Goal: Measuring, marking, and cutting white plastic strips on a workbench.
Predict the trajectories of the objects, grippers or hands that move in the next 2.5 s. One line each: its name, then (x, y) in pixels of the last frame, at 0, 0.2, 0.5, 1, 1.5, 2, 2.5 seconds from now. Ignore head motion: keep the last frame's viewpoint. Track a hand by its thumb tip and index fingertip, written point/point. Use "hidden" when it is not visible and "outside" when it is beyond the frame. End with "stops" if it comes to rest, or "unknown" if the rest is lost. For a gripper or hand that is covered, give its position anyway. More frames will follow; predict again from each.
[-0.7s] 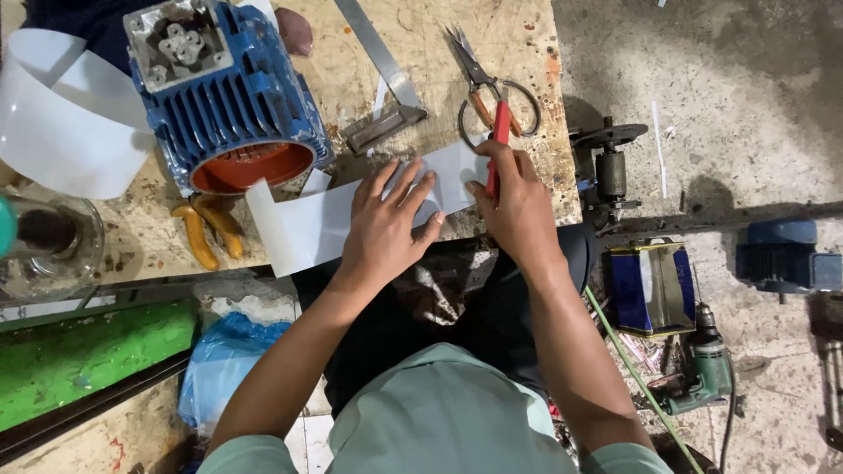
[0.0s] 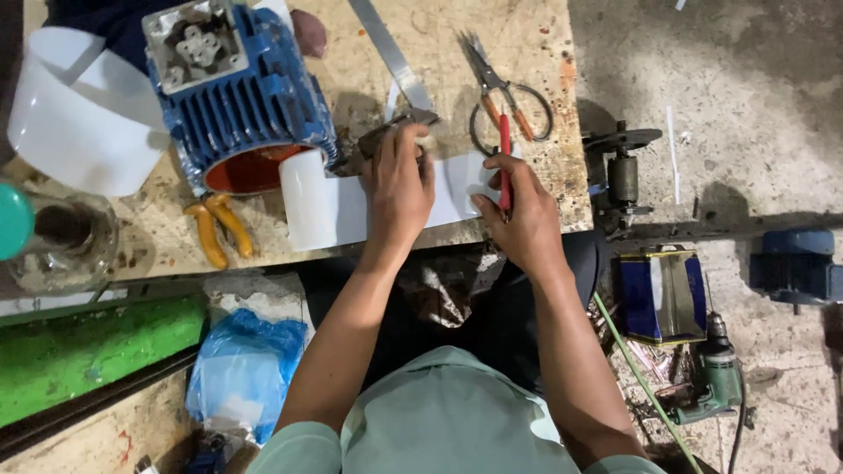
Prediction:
left hand: (434, 159)/(425, 134) (459, 195)/(437, 144) (459, 212)/(455, 159) (444, 218)/(465, 190) (442, 218)/(460, 185) stops
right hand: (478, 199)/(490, 164) (477, 198)/(490, 163) (475, 198)/(489, 163) (467, 206)/(486, 164) stops

